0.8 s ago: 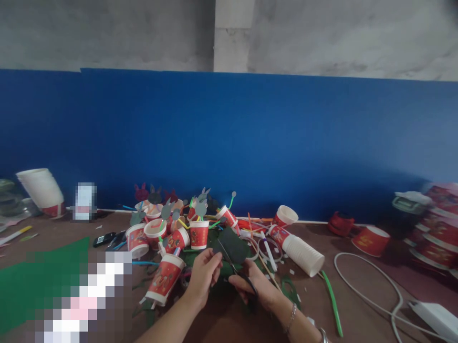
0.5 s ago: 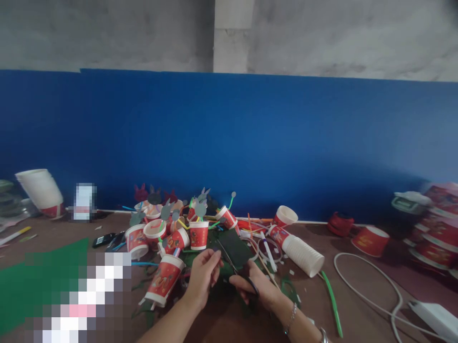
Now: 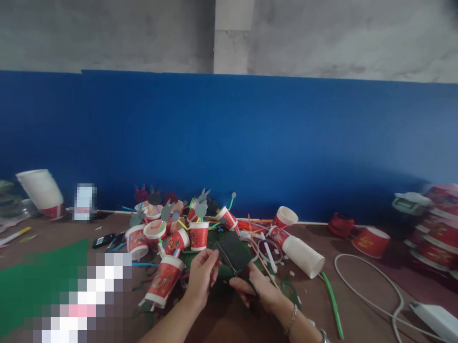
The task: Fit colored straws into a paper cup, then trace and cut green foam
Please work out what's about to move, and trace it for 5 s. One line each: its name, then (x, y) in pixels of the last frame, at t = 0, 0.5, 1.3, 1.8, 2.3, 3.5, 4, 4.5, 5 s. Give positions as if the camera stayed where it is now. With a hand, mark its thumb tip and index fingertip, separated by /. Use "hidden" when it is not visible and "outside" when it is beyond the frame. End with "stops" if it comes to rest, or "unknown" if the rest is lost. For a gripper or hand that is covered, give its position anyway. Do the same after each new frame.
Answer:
black-handled scissors: (237, 274) (237, 274) (236, 275) (238, 274) (239, 275) (245, 276) (252, 274) (257, 299) (244, 277)
dark green foam piece: (233, 252) (233, 252) (235, 254) (237, 257) (239, 260) (241, 259) (247, 255) (244, 284) (215, 247)
left hand: (218, 249)/(217, 264) (218, 250)/(216, 265) (220, 252)/(218, 267) (223, 253)/(219, 268) (223, 255)/(219, 268) (222, 259)/(216, 268) (227, 261)/(223, 262) (238, 278)/(234, 277) (210, 244)/(206, 257)
right hand: (230, 281)/(228, 269) (229, 282)/(227, 272) (228, 281)/(229, 274) (230, 281)/(237, 286) (234, 284)/(234, 274) (241, 286)/(257, 295) (252, 279)/(266, 295) (258, 318)/(257, 321) (245, 288)/(237, 293)

